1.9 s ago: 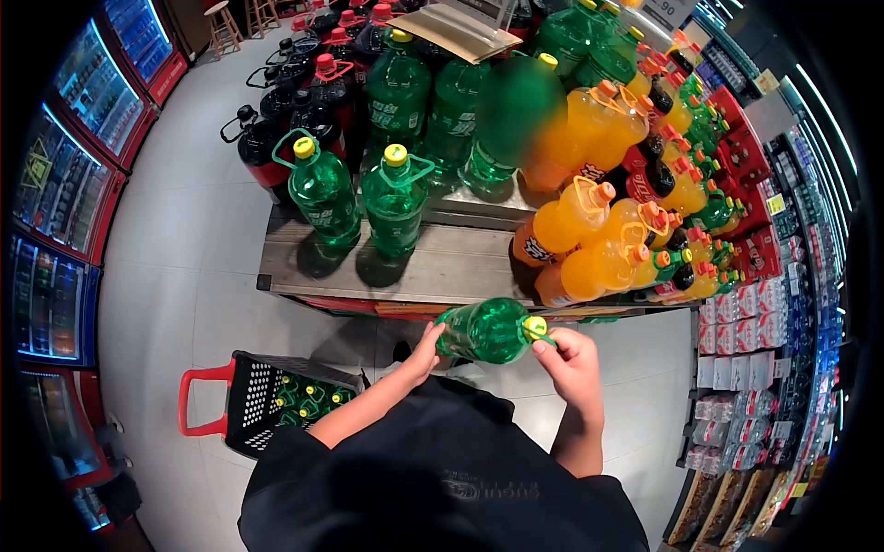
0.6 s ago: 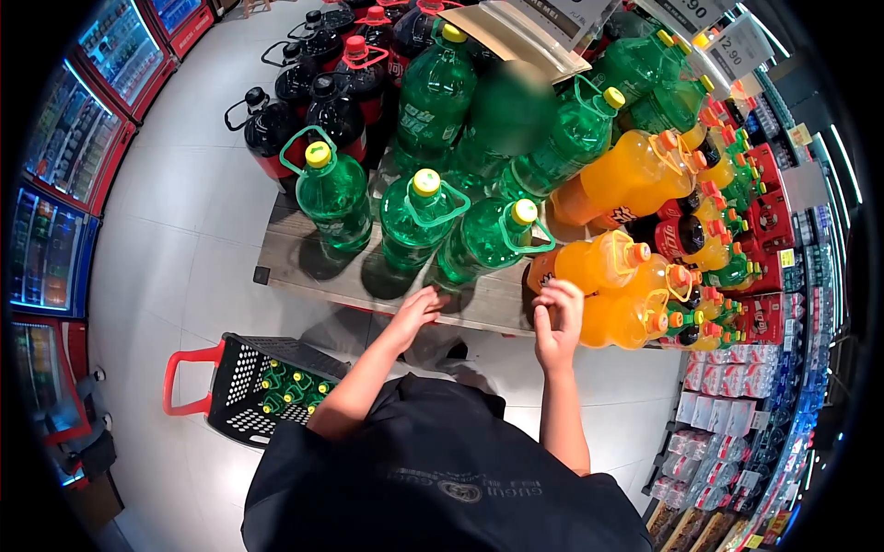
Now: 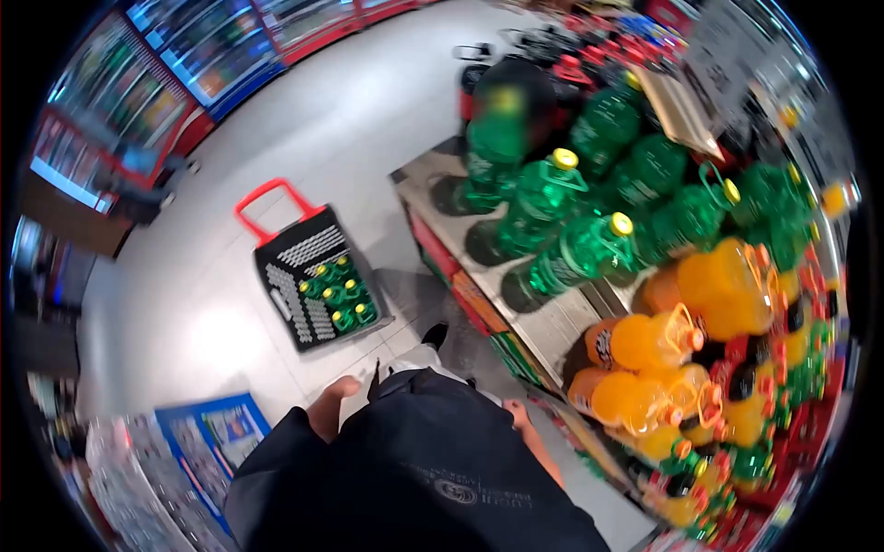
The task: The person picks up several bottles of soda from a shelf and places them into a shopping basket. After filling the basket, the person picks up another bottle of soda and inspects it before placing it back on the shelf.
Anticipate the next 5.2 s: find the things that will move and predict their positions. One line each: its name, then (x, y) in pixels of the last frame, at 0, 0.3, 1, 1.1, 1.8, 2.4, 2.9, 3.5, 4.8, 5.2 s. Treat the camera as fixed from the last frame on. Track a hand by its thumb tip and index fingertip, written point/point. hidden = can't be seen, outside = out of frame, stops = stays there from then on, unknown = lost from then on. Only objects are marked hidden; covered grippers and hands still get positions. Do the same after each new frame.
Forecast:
green soda bottle with yellow cap: (314, 287) (314, 287) (314, 287) (314, 287) (314, 287) (314, 287) (314, 287) (314, 287) (313, 293) (278, 287)
left hand: (357, 388)/(355, 390) (384, 424)/(384, 430) (347, 489)/(354, 491) (342, 501)/(349, 504) (316, 480)/(324, 479) (259, 424)/(262, 418) (231, 349)/(234, 349) (238, 304)/(240, 305) (298, 299)/(298, 299) (249, 292)/(252, 291)
right hand: (502, 401)/(501, 408) (509, 426)/(512, 431) (441, 427)/(444, 422) (408, 430)/(411, 424) (320, 409)/(324, 405) (315, 352)/(321, 355) (330, 381)/(334, 382) (257, 350)/(261, 349) (288, 342)/(293, 338) (248, 299)/(256, 294)

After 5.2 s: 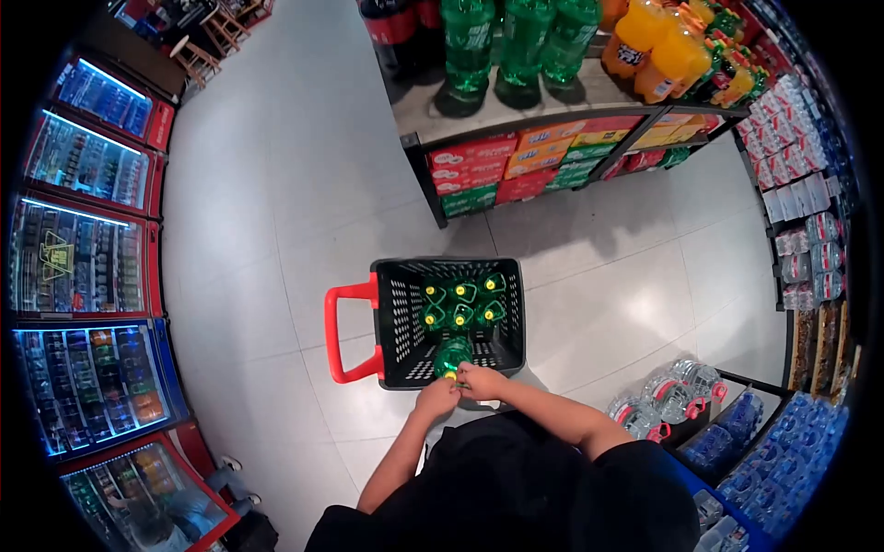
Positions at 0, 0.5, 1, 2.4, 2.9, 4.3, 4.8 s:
green soda bottle with yellow cap: (452, 359) (455, 387) (545, 426) (693, 282) (687, 113) (611, 32) (611, 32)
left hand: (456, 390)/(452, 389) (453, 426)/(457, 422) (521, 393)/(531, 386) (639, 254)/(629, 265) (655, 99)/(678, 103) (589, 66)/(607, 74) (577, 67)/(585, 67)
right hand: (463, 394)/(459, 383) (454, 432)/(463, 426) (560, 451)/(564, 455) (720, 287)/(722, 297) (748, 105)/(752, 115) outside outside

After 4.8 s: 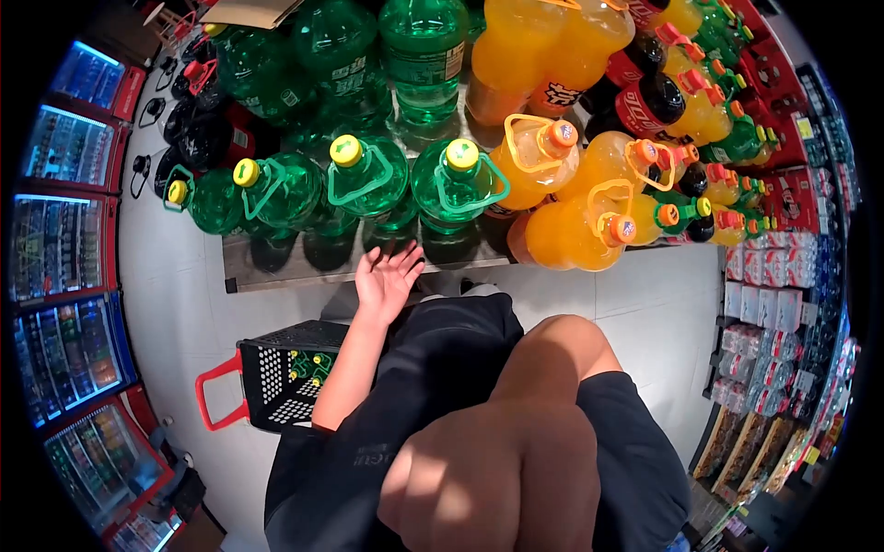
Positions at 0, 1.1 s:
left hand: (375, 249)/(397, 240) (415, 294)/(414, 280)
right hand: outside (519, 372)/(515, 379)

